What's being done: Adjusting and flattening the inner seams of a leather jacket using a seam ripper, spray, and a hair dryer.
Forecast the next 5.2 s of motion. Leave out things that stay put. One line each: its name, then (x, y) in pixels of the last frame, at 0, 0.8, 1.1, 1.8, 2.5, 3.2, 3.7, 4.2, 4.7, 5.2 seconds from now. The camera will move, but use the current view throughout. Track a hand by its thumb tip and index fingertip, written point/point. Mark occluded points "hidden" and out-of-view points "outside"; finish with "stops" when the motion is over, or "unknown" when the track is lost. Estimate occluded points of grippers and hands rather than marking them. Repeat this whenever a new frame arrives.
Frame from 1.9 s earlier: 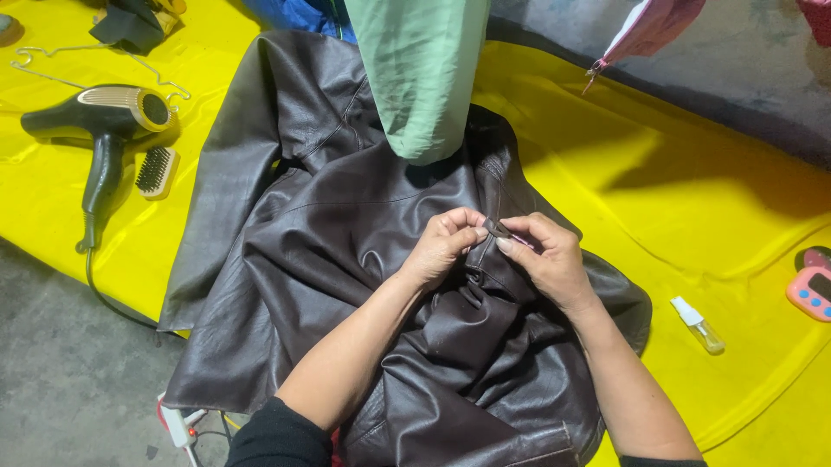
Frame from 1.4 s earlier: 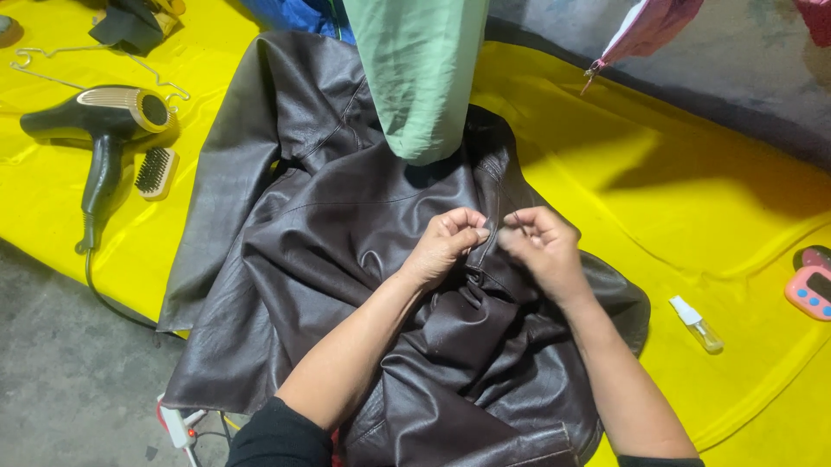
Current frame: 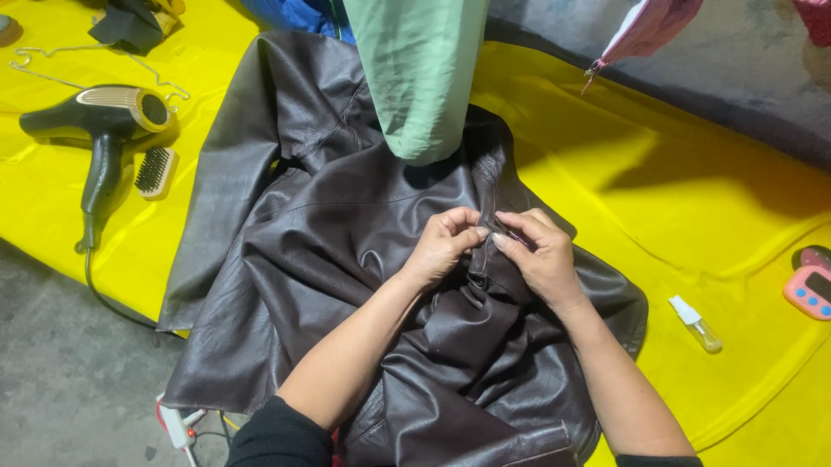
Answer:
right hand: (493, 238)/(497, 215) (481, 248)/(502, 213) (507, 224)/(515, 205) (498, 231)/(500, 221) (493, 235)/(498, 210) (498, 226)/(505, 209) (490, 226)/(509, 205) (486, 235)/(498, 225) (506, 224)/(505, 203) (494, 233)/(495, 215)

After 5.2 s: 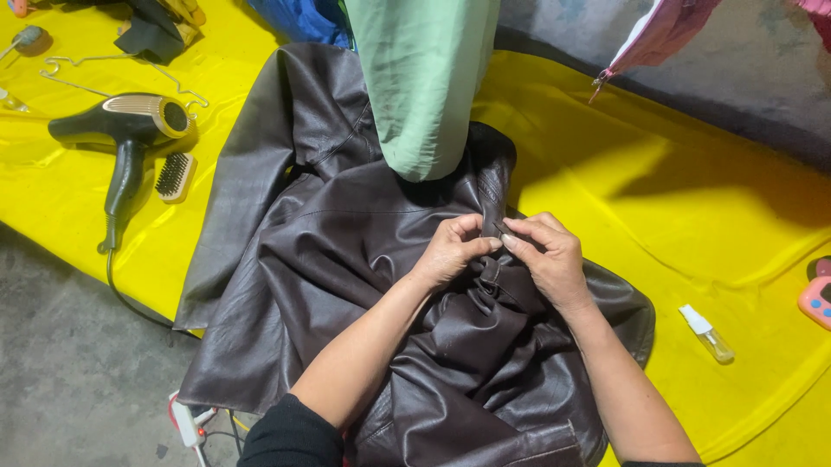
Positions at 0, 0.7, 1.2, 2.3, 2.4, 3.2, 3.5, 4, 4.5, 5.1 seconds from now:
pink-handled thread snips: hidden hidden hidden hidden hidden (613, 182) (603, 205) (585, 244) (619, 213) (626, 221)
left hand: (504, 243)/(502, 233) (498, 255)/(502, 245) (497, 259)/(502, 249) (482, 254)/(482, 247) (480, 253)/(481, 246) (510, 268)/(505, 213) (489, 266)/(494, 217) (498, 271)/(505, 229) (477, 281)/(482, 264) (490, 275)/(485, 245)
right hand: (502, 239)/(504, 221) (501, 221)/(506, 212) (501, 238)/(497, 226) (509, 244)/(519, 215) (500, 261)/(501, 234) (611, 190)/(616, 185) (555, 250)/(546, 234) (580, 248)/(582, 226) (603, 217)/(610, 203) (611, 225)/(619, 207)

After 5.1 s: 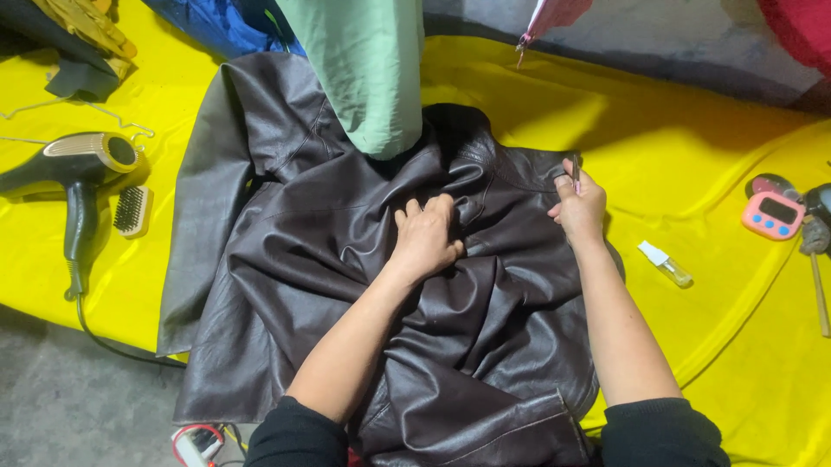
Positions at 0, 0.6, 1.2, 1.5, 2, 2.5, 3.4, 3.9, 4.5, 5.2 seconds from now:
pink-handled thread snips: (575, 176) (575, 182) (556, 185) (555, 187) (569, 185) (565, 297) (542, 362) (560, 282) (576, 210) (621, 204)
left hand: (458, 249)/(448, 222) (458, 239)/(454, 208) (458, 243)/(453, 208) (452, 246)/(454, 208) (454, 243)/(455, 197) (502, 302)/(500, 249) (457, 193)/(464, 186) (540, 270)/(560, 222) (497, 321)/(512, 258) (478, 324)/(497, 254)
right hand: (562, 182)/(567, 164) (560, 183)/(568, 163) (545, 192)/(553, 169) (541, 190)/(550, 172) (560, 180)/(559, 168) (545, 262)/(540, 270) (530, 361)/(522, 355) (521, 411)/(511, 410) (561, 187)/(553, 175) (595, 210)/(594, 208)

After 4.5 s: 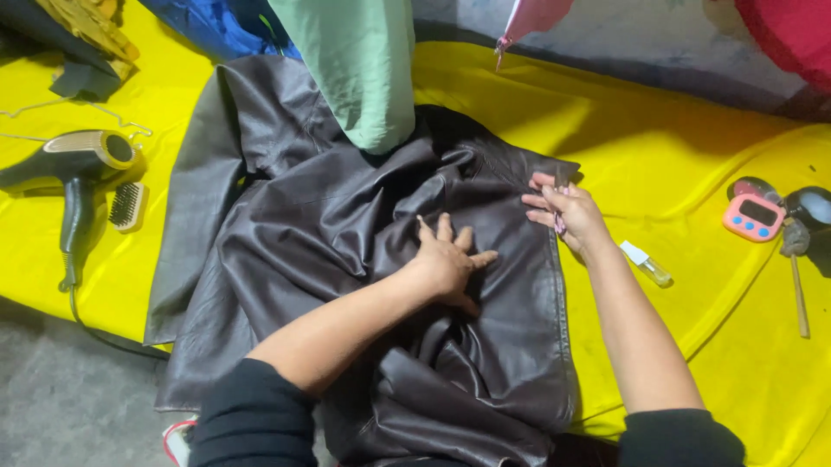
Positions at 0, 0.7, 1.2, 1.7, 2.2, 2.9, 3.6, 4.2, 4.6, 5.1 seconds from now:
pink-handled thread snips: (558, 210) (601, 204) (568, 220) (569, 199) (570, 194) (573, 201) (545, 210) (560, 211) (578, 198) (577, 194)
left hand: (475, 315)/(492, 254) (457, 318)/(478, 251) (543, 221)/(531, 220) (513, 199)/(517, 206) (529, 189)/(527, 196) (526, 203)/(525, 207) stops
right hand: (543, 187)/(537, 176) (576, 210)/(576, 208) (536, 224)/(540, 212) (537, 205)/(539, 199) (529, 206)/(542, 172) (545, 195)/(547, 195) (534, 217)/(542, 191) (544, 213)/(548, 199) (557, 191)/(557, 197) (551, 191)/(552, 195)

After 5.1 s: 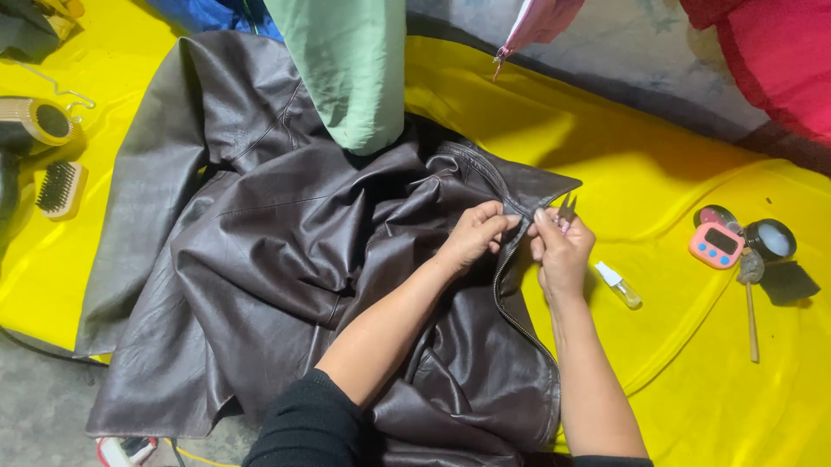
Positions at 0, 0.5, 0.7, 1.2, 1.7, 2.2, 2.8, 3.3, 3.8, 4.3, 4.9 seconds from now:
pink-handled thread snips: (565, 215) (599, 221) (558, 233) (535, 230) (554, 226) (572, 223) (565, 223) (557, 232) (517, 240) (538, 230) (576, 223)
right hand: (540, 210)/(540, 213) (580, 209)/(575, 218) (536, 224)/(541, 204) (522, 231)/(525, 215) (541, 215)/(549, 216) (546, 211)/(550, 212) (539, 223)/(538, 226) (535, 235)/(537, 241) (521, 229)/(517, 237) (526, 220)/(526, 219) (558, 218)/(565, 245)

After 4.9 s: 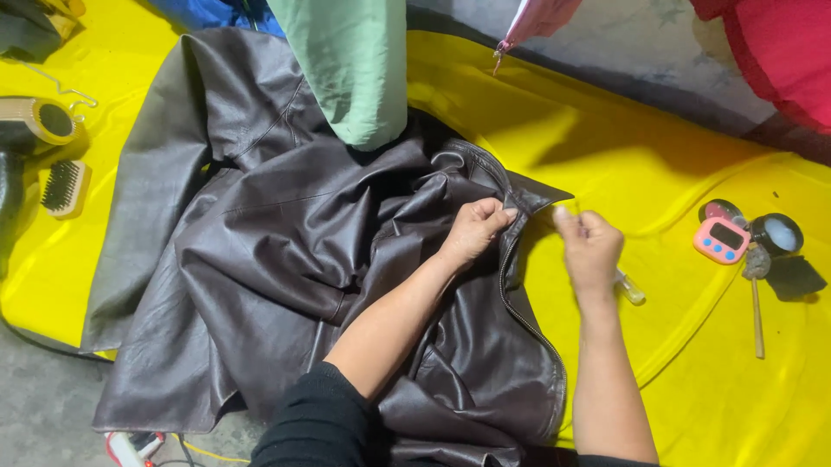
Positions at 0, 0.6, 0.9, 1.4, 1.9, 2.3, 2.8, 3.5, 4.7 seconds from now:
pink-handled thread snips: (579, 218) (564, 220) (559, 227) (537, 231) (560, 228) (569, 217) (546, 234) (581, 226) (555, 228)
left hand: (510, 210)/(506, 219) (525, 221)/(516, 233) (521, 225)/(515, 232) (515, 227)/(517, 231) (520, 218)/(518, 225) (529, 227)/(525, 232) (519, 223)/(517, 227) (515, 219)/(517, 222) (525, 235)/(528, 235)
right hand: (561, 213)/(568, 240) (526, 227)/(536, 223) (534, 225)/(548, 207) (528, 223)/(532, 229) (528, 233)/(539, 232) (537, 232)/(542, 217) (530, 236)/(530, 223) (570, 216)/(578, 240) (538, 219)/(540, 224)

